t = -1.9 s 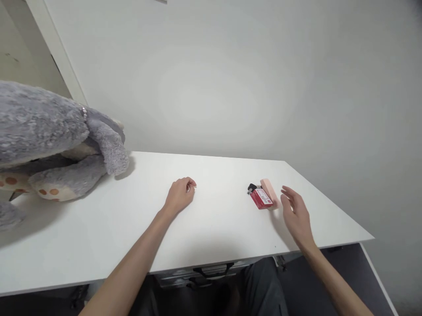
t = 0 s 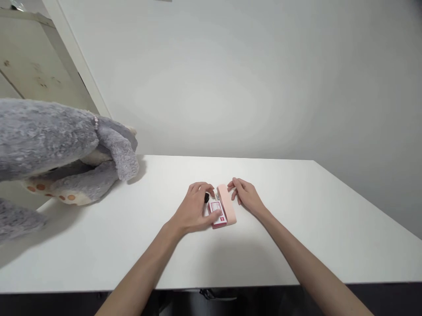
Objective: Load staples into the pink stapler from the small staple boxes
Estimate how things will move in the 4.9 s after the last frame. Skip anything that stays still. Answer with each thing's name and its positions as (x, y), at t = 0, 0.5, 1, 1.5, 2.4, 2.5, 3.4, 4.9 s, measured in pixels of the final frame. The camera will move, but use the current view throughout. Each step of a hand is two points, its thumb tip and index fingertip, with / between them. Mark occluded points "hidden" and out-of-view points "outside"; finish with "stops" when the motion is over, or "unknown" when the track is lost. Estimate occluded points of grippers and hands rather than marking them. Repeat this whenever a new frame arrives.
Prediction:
red and white staple box: (218, 212) (218, 213) (190, 211) (157, 210) (153, 208) (158, 206) (164, 203) (164, 203)
red and white staple box: hidden hidden hidden (164, 207) (149, 210) (151, 208) stops
red and white staple box: hidden hidden hidden (168, 207) (147, 208) (148, 208) (146, 207) (143, 212)
black-headed keys: (206, 197) (206, 197) (206, 197) (206, 197) (206, 197) (206, 197) (206, 197) (182, 190)
left hand: (219, 210)/(216, 196) (221, 231)/(216, 204) unknown

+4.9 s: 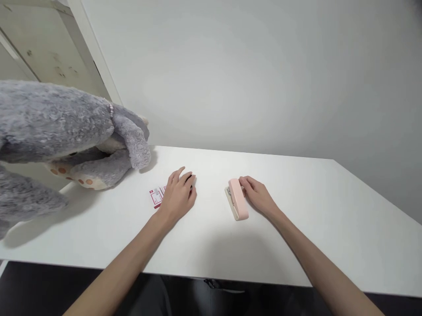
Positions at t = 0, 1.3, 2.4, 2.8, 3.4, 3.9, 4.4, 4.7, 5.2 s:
pink stapler: (237, 199) (223, 196) (223, 195) (225, 196) (225, 198) (225, 198) (225, 199) (223, 202) (226, 193)
black-headed keys: (192, 181) (182, 180) stops
left hand: (193, 187)/(199, 179) (217, 198)/(216, 201) (222, 208)/(214, 208) (217, 204)/(221, 201) (213, 205)/(219, 207) (213, 205)/(219, 208) (212, 207)/(216, 208) (203, 195)/(203, 194) (189, 183)/(184, 186)
right hand: (240, 178)/(238, 188) (220, 199)/(218, 193) (224, 194)/(218, 190) (228, 194)/(219, 188) (229, 195)/(218, 188) (230, 195)/(218, 188) (230, 196)/(219, 190) (229, 196)/(220, 192) (225, 192)/(224, 188)

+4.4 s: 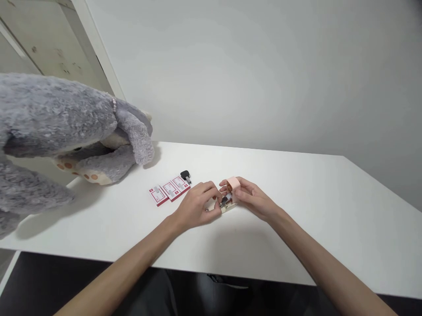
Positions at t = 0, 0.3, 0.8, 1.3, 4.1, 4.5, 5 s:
pink stapler: (229, 195) (227, 198) (231, 189) (223, 178) (192, 165) stops
red and white staple box: (158, 194) (158, 194) (158, 194) (158, 194) (158, 194) (158, 196) (195, 193)
left hand: (216, 203)/(220, 204) (207, 191)/(207, 190) (193, 179)/(188, 182) (210, 194)/(206, 197) (202, 182)/(206, 183) (168, 201)/(154, 185) (200, 204)/(189, 183)
right hand: (235, 192)/(223, 185) (234, 192)/(225, 188) (229, 188)/(228, 184) (220, 177)/(221, 174) (210, 187)/(209, 188) (215, 179)/(214, 184) (208, 199)/(204, 202)

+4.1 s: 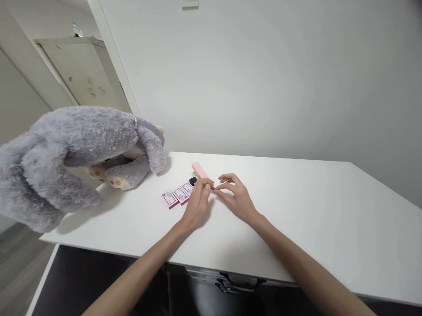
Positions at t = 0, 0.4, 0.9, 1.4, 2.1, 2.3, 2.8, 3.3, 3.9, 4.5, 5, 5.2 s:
red and white staple box: (170, 199) (171, 199) (203, 195) (219, 186) (219, 185) (216, 183) (215, 183) (216, 182) (217, 185) (167, 199) stops
left hand: (209, 186)/(213, 187) (179, 203)/(168, 189) (207, 205)/(198, 186) (218, 181)/(213, 177) (218, 181)/(215, 183) (215, 180)/(213, 181) (212, 179)/(210, 181) (214, 182)/(212, 174) (218, 184)/(217, 172) (163, 189)/(163, 190) (174, 206)/(165, 191) (175, 205)/(165, 191)
right hand: (217, 191)/(215, 192) (220, 184)/(220, 188) (214, 200)/(211, 204) (225, 186)/(223, 195) (228, 178)/(224, 186) (225, 181)/(223, 188) (228, 179)/(224, 184) stops

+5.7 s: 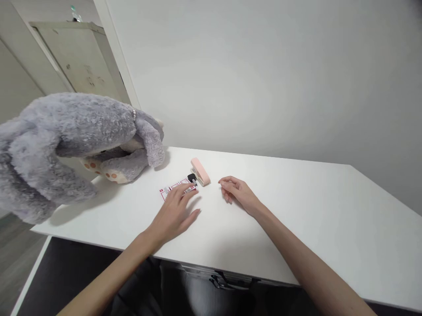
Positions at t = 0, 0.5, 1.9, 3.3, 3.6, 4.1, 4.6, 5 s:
pink stapler: (200, 171) (200, 171) (199, 170) (217, 178) stops
left hand: (197, 210)/(200, 193) (222, 201)/(222, 205) (211, 177)/(199, 160) (206, 179)/(211, 171) (215, 179)/(217, 175) (221, 181)/(220, 179) stops
right hand: (221, 182)/(219, 185) (222, 179)/(223, 185) (221, 179)/(221, 186) (223, 186)/(222, 178) stops

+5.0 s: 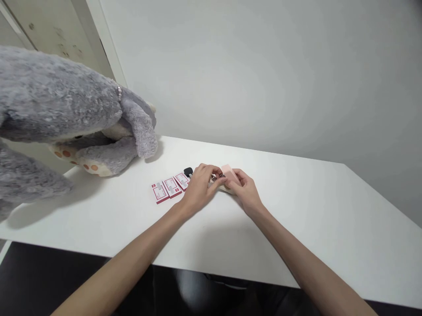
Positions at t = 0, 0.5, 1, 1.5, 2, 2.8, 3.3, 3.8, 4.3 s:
pink stapler: (229, 176) (229, 177) (231, 177) (234, 178) (236, 179) (238, 182) (239, 183) (237, 185) (234, 183)
left hand: (225, 178)/(221, 177) (224, 176)/(224, 174) (225, 175)/(223, 174) (227, 176)/(224, 176) (231, 183)/(225, 183) (227, 193)/(226, 181) (225, 190)/(225, 181) (225, 190)/(224, 178) (189, 195)/(175, 174)
right hand: (225, 180)/(225, 175) (227, 181)/(227, 174) (229, 179)/(230, 175) (233, 176)/(236, 174) (242, 173)/(246, 162) (249, 167)/(254, 165) (263, 162)/(264, 167) (262, 167)/(262, 168) (275, 183)/(278, 180)

